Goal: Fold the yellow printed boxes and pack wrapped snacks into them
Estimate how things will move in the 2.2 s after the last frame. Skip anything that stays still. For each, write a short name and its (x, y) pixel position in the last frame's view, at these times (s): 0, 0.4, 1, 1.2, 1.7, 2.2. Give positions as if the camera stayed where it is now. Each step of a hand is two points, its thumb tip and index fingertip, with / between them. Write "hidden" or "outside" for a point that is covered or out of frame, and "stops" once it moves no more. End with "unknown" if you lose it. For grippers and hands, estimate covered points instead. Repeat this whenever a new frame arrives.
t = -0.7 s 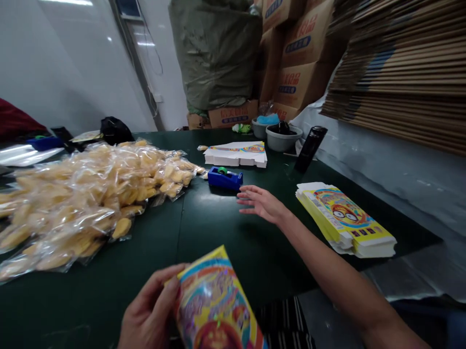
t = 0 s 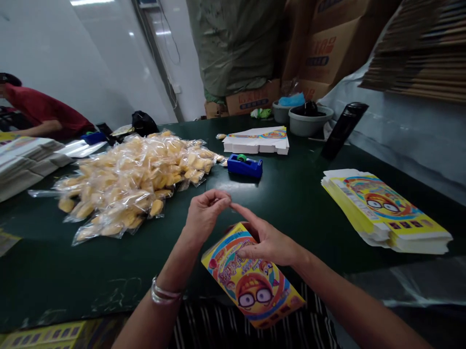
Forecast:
yellow printed snack box: (250, 276) (247, 263) (245, 281) (247, 277) (238, 273) (243, 298)
left hand: (231, 197)/(227, 200) (236, 215)/(228, 220) (240, 216)/(235, 221) (240, 222)/(233, 228) (232, 229)/(227, 236) (239, 243)/(234, 248)
right hand: (239, 258)/(231, 207) (239, 222)/(239, 217) (238, 222)/(241, 227) (241, 223)/(242, 230) (235, 236)/(237, 242) (235, 265)/(242, 254)

